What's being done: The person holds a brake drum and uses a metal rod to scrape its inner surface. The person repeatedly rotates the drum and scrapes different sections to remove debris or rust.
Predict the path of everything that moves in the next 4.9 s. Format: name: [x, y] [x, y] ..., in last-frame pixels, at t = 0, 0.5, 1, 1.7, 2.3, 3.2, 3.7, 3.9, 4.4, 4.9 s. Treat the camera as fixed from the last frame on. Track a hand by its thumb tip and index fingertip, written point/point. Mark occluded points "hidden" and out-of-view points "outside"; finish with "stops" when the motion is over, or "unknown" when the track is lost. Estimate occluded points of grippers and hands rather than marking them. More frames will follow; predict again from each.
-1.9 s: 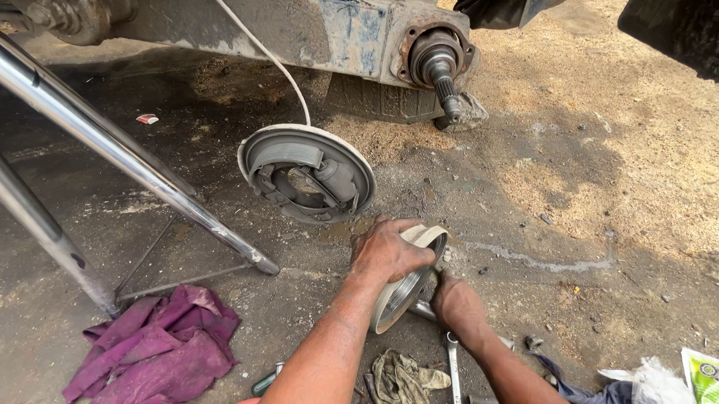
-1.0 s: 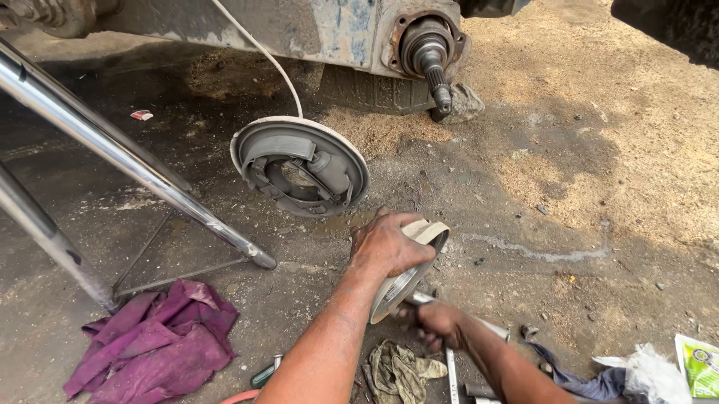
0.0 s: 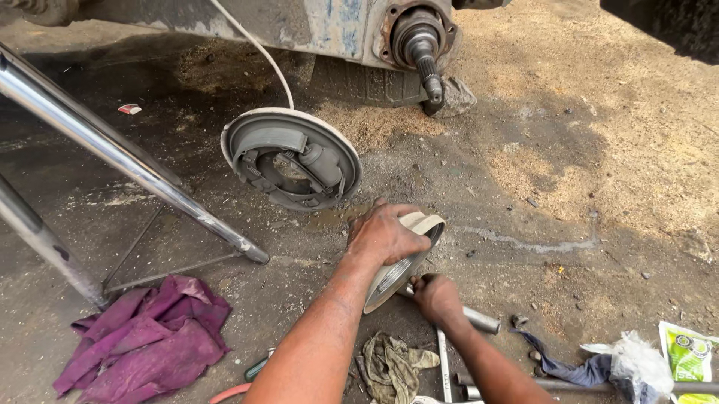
short flat metal scraper rod: [411, 287] [409, 286] [381, 309] [425, 277] [402, 298] [413, 291] [388, 311] [406, 298] [398, 304] [382, 346]
left hand: [420, 253]/[418, 214] [421, 248]/[418, 208] [425, 253]/[420, 214] [412, 238]/[406, 205] [417, 237]/[408, 204] [408, 241]/[402, 208] [410, 237]/[405, 204] [408, 240]/[405, 207] [406, 242]/[403, 207] [412, 241]/[403, 206]
right hand: [414, 288]/[420, 300] [411, 294]/[411, 309] [388, 301]/[388, 313] [430, 273]/[432, 274] [404, 294]/[403, 293] [397, 303]/[401, 303] [383, 304]/[393, 316] [393, 303]/[400, 303] [387, 310]/[401, 324] [381, 344]/[396, 350]

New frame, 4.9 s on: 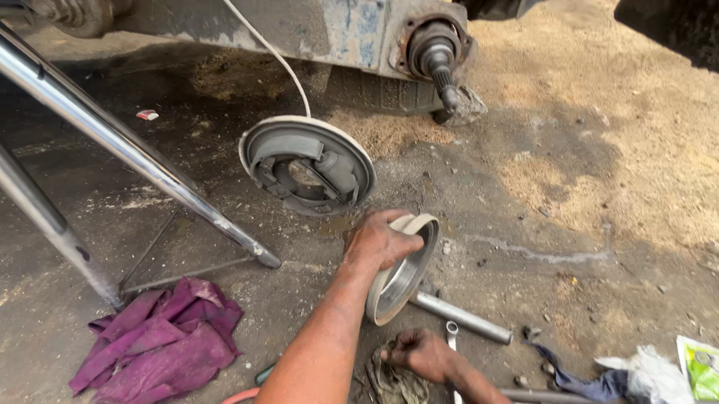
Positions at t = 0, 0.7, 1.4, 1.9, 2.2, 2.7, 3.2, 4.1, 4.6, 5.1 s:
round metal brake drum: [402, 270] [409, 265] [406, 264] [408, 265] [408, 266] [407, 257] [409, 256] [406, 255] [408, 262] [410, 264]
short flat metal scraper rod: [390, 346] [423, 297] [409, 304] [402, 311] [400, 316] [416, 292] [417, 296] [417, 293] [415, 301] [410, 310]
right hand: [388, 344]/[404, 351] [409, 307]/[413, 311] [397, 305]/[405, 312] [398, 313]/[409, 324] [398, 306]/[412, 316] [402, 298]/[408, 297] [404, 306]/[414, 302] [414, 301]/[418, 296] [395, 311]/[409, 323] [397, 309]/[402, 311]

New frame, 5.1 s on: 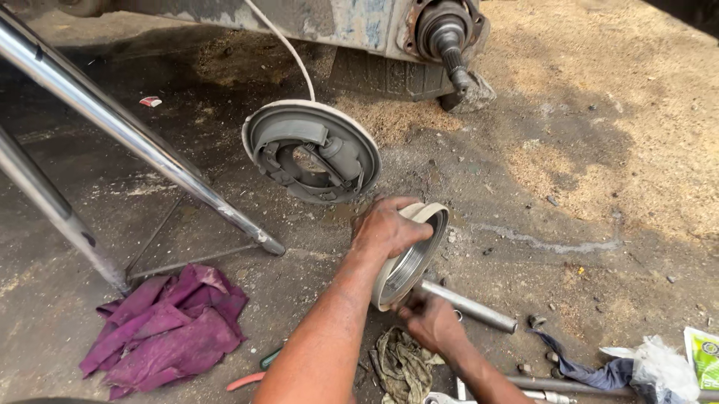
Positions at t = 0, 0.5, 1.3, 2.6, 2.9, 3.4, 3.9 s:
short flat metal scraper rod: [409, 303] [411, 292] [406, 298] [399, 304] [410, 293] [416, 288] [394, 305]

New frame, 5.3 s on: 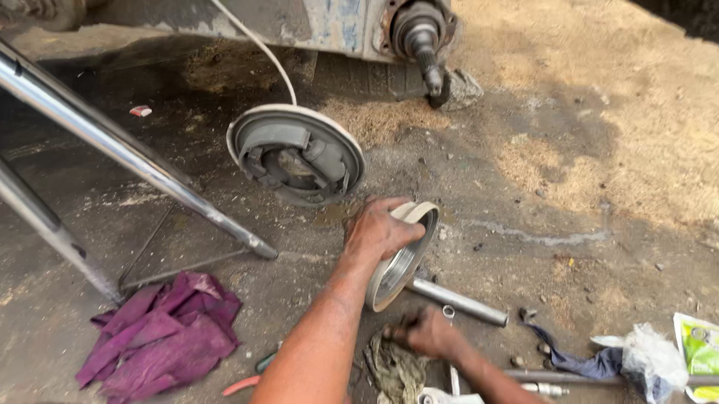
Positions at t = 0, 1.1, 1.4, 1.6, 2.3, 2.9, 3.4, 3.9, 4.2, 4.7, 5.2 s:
round metal brake drum: [402, 257] [456, 299] [445, 304] [437, 288] [397, 273] [403, 256] [404, 256] [400, 271] [401, 269] stops
short flat metal scraper rod: [397, 328] [521, 268] [522, 291] [511, 254] [441, 228] [450, 224] [451, 262] [442, 261] [441, 251] [436, 266] [419, 298]
left hand: [420, 235]/[409, 198] [490, 314]/[493, 252] [486, 352]/[519, 275] [482, 323]/[498, 246] [416, 230]/[394, 201] [405, 275]/[388, 197] [403, 268]/[388, 202] [423, 241]/[390, 214] [428, 236]/[396, 212] [424, 240]/[410, 211] [423, 239]/[400, 209]
right hand: [390, 330]/[407, 334] [499, 271]/[472, 275] [500, 290]/[479, 283] [488, 263]/[467, 264] [438, 221]/[426, 223] [447, 214]/[433, 220] [448, 255]/[446, 265] [449, 260]/[454, 265] [448, 252]/[453, 254] [433, 271]/[437, 278] [418, 306]/[415, 315]

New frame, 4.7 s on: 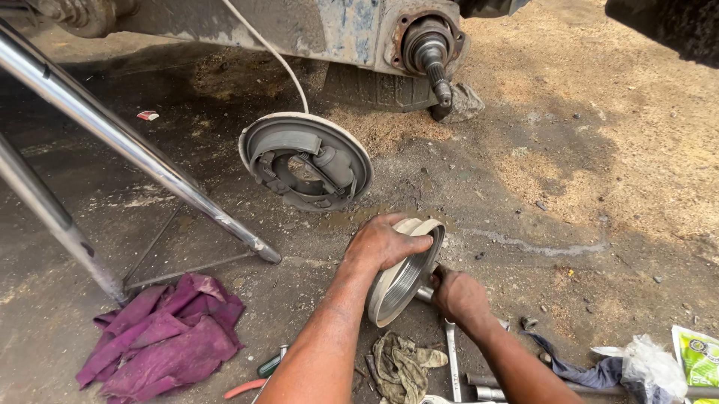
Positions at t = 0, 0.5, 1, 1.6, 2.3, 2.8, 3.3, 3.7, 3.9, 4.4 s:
short flat metal scraper rod: [435, 274] [417, 305] [399, 318] [389, 325] [378, 326] [400, 317] [397, 325] [418, 300] [408, 322] [400, 315]
right hand: [432, 278]/[436, 285] [417, 313]/[413, 322] [403, 319]/[394, 326] [402, 319]/[394, 331] [393, 319]/[396, 333] [406, 318]/[399, 320] [408, 321]/[402, 324] [421, 309]/[416, 321] [404, 312]/[400, 330] [410, 312]/[413, 330]

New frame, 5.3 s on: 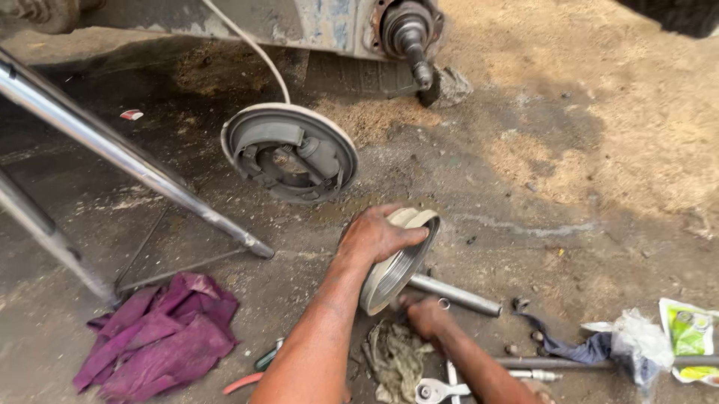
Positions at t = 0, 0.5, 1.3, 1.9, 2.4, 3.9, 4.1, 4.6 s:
round metal brake drum: [399, 261] [401, 263] [392, 265] [393, 262] [388, 266] [390, 251] [393, 250] [384, 249]
short flat metal scraper rod: [399, 305] [384, 316] [371, 319] [388, 308] [376, 322] [417, 262] [417, 259] [408, 273]
left hand: [425, 242]/[408, 211] [424, 241]/[403, 210] [415, 238]/[403, 209] [414, 235]/[394, 208] [407, 233]/[388, 205] [413, 237]/[396, 197] [413, 234]/[394, 195] [402, 236]/[383, 198]
right hand: [405, 306]/[402, 321] [385, 320]/[387, 347] [376, 312]/[385, 329] [381, 309]/[398, 332] [382, 308]/[386, 324] [419, 270]/[421, 271] [417, 261]/[422, 267] [398, 284]/[403, 293]

